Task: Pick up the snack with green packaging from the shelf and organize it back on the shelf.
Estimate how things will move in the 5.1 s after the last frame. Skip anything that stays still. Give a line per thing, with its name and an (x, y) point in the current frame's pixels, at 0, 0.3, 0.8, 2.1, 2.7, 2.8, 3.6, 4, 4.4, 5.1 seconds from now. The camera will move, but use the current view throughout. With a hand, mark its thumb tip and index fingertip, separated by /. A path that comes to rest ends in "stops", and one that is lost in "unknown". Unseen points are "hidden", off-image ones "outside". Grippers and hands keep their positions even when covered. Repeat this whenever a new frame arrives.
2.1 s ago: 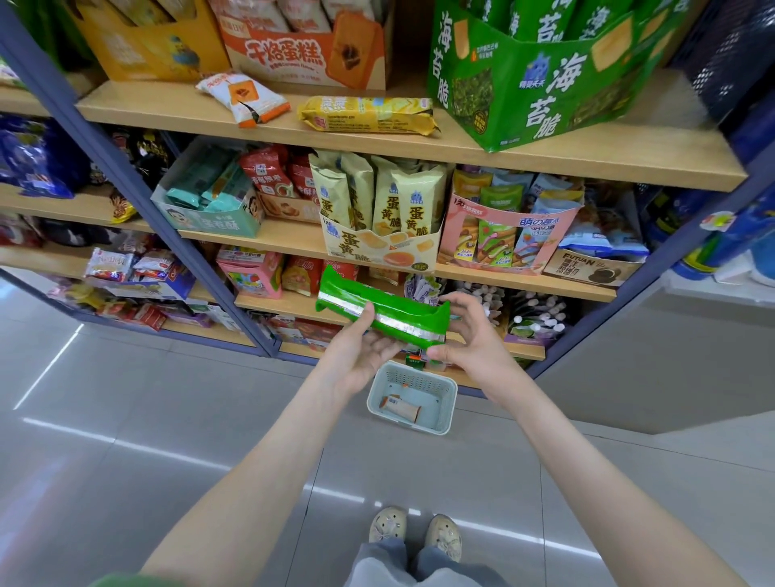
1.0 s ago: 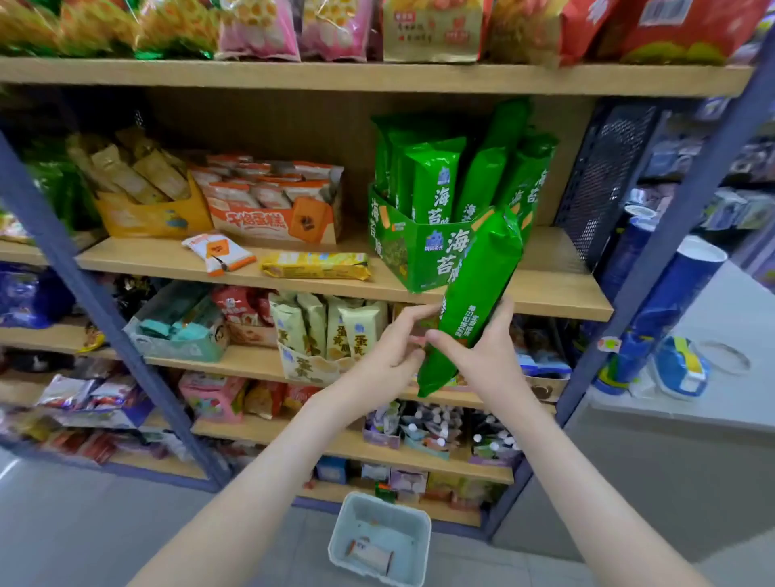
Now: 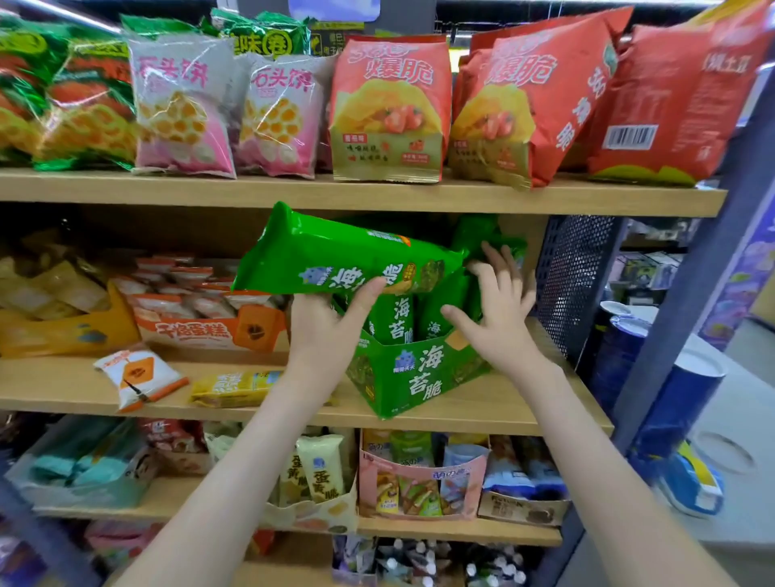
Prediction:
green seaweed snack packet: (348, 260) (348, 244) (419, 265) (418, 279) (422, 278) (418, 272) (401, 294) (411, 275) (422, 256) (423, 301)
left hand: (385, 275)/(369, 264) (387, 259)/(366, 239) (448, 283)/(404, 255) (409, 276)/(410, 228) (426, 255)/(411, 225) (422, 265)/(402, 234) (399, 260)/(409, 255) (451, 299)/(439, 255) (458, 336)/(435, 266) (423, 314)/(413, 257)
right hand: (444, 302)/(460, 268) (435, 318)/(458, 284) (441, 325)/(469, 288) (441, 304)/(475, 261) (424, 317)/(460, 264) (419, 318)/(454, 267) (416, 296)/(450, 248) (447, 305)/(468, 256) (470, 313)/(506, 272) (433, 314)/(501, 268)

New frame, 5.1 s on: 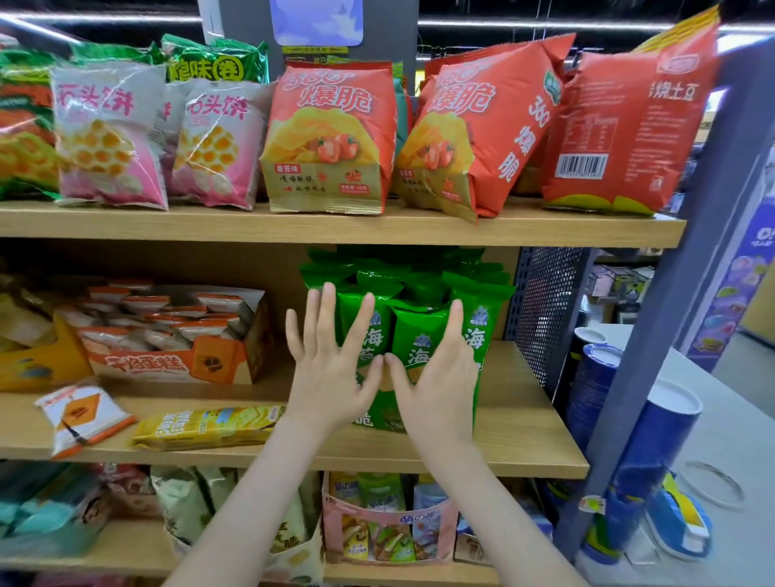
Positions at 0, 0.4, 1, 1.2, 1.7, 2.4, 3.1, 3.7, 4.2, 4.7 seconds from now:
green seaweed snack packet: (378, 336) (379, 334) (380, 337) (382, 330) (382, 328) (379, 304) (366, 306) (372, 309) (390, 325) (389, 326)
green seaweed snack packet: (419, 351) (416, 342) (416, 344) (427, 342) (434, 325) (439, 317) (414, 313) (446, 322) (506, 333) outside
left hand: (379, 349)/(365, 290) (389, 346)/(366, 293) (381, 335)/(359, 280) (378, 332)/(367, 273) (371, 334)/(358, 272) (441, 341)/(402, 300) (431, 333)/(407, 300) (386, 370)/(415, 304) (351, 360)/(380, 321) outside/(344, 535)
right hand: (388, 350)/(458, 302) (400, 337)/(457, 288) (392, 351)/(444, 325) (402, 355)/(456, 324) (411, 323)/(461, 304) (461, 340)/(470, 311) (446, 354)/(482, 325) (399, 352)/(442, 326) (422, 364)/(473, 328) outside/(339, 556)

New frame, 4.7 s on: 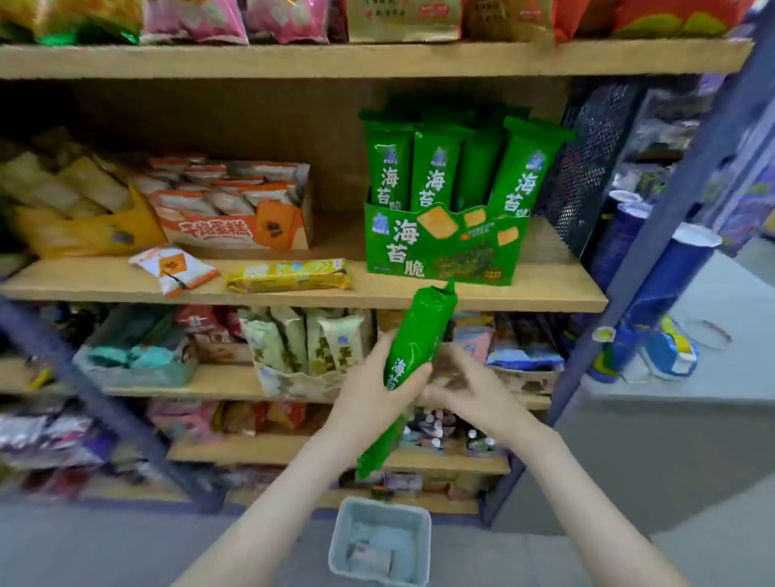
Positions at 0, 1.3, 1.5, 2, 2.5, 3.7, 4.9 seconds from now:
green seaweed snack packet: (407, 369) (383, 505) (366, 513) (345, 558) (358, 535) (319, 452) (415, 367)
left hand: (430, 367)/(418, 330) (393, 538)/(377, 452) (389, 521)/(375, 453) (372, 542)/(381, 492) (359, 515)/(376, 471) (317, 436)/(325, 425) (397, 427)/(382, 340)
right hand: (413, 383)/(413, 348) (440, 428)/(430, 438) (422, 430)/(411, 423) (421, 452)/(416, 455) (377, 478)/(391, 425) (360, 528)/(364, 471) (384, 407)/(401, 366)

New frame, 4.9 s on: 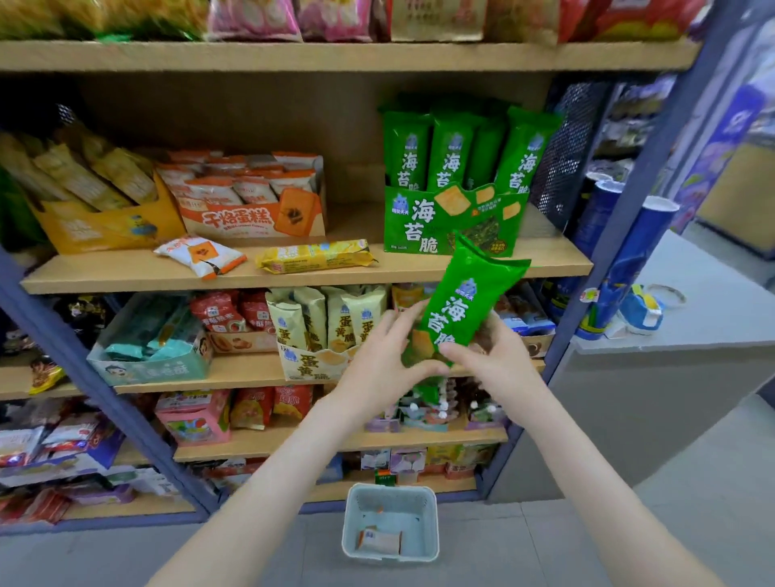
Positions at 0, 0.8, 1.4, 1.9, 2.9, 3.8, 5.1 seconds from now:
green seaweed snack packet: (451, 163) (446, 161) (436, 162) (432, 159) (441, 161) (430, 168) (431, 162)
green seaweed snack packet: (460, 309) (563, 136) (538, 119) (526, 133) (491, 166) (503, 168) hidden
green seaweed snack packet: (486, 155) hidden hidden hidden hidden (485, 127) (482, 128)
left hand: (448, 360)/(427, 292) (474, 157)/(464, 135) (485, 166)/(475, 125) (479, 172)/(468, 133) (465, 146)/(476, 112) (477, 135)/(471, 117) (473, 139)/(472, 130)
right hand: (437, 344)/(450, 308) (526, 161)/(531, 147) (514, 149)/(577, 91) (492, 149)/(547, 91) (473, 171)/(495, 137) (490, 172)/(512, 134) (470, 160)/(510, 117)

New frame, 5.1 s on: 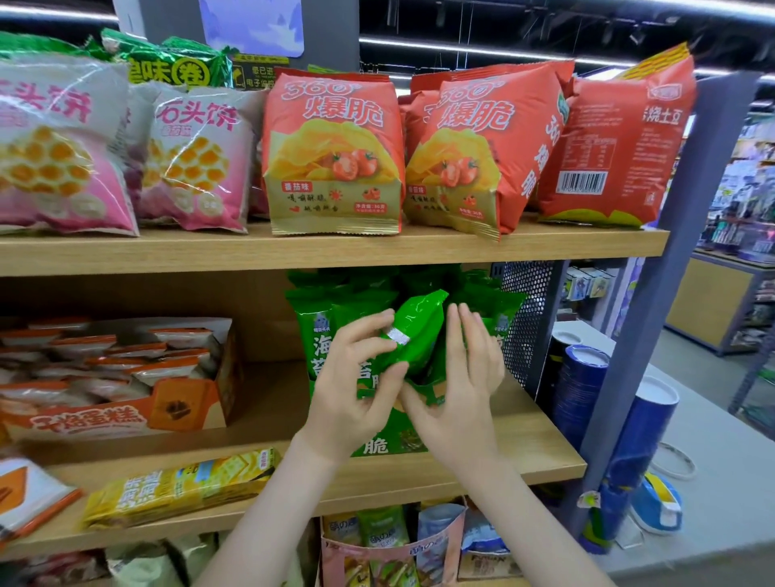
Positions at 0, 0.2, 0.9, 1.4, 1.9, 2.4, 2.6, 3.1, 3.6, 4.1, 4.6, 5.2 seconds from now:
green seaweed snack packet: (412, 336) (411, 343) (499, 363) outside outside outside outside outside outside outside outside outside
left hand: (400, 352)/(398, 337) (388, 368)/(389, 324) (435, 389)/(403, 320) outside/(432, 581) outside outside outside outside outside outside outside outside
right hand: (403, 363)/(451, 307) (397, 361)/(429, 320) (435, 385)/(466, 339) outside/(459, 525) outside outside outside outside outside outside outside outside

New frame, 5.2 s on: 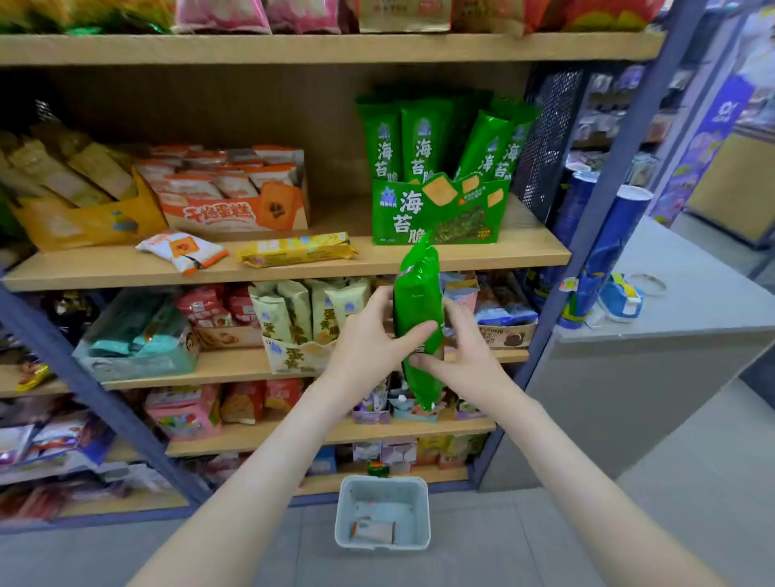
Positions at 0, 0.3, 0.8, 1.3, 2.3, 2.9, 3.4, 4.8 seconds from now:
green seaweed snack packet: (424, 153) (424, 153) (424, 153) (424, 153) (430, 165) (439, 158) (429, 160) (441, 167)
green seaweed snack packet: (484, 153) (484, 153) (476, 155) (475, 154) hidden hidden (472, 127) hidden
green seaweed snack packet: (420, 317) (366, 183) (407, 88) (370, 74) (485, 161) (484, 174) (500, 148) (496, 106)
left hand: (431, 323)/(418, 295) (375, 200)/(354, 180) (419, 109)/(398, 86) (375, 82)/(366, 61) (456, 137)/(469, 80) (440, 168)/(430, 139) (434, 141)/(424, 121) (451, 174)/(428, 153)
right hand: (408, 352)/(420, 293) (468, 229)/(492, 176) (475, 163)/(486, 121) (467, 151)/(487, 112) (465, 164)/(488, 103) (466, 176)/(489, 129) (482, 152)/(506, 113) (475, 119)/(542, 38)

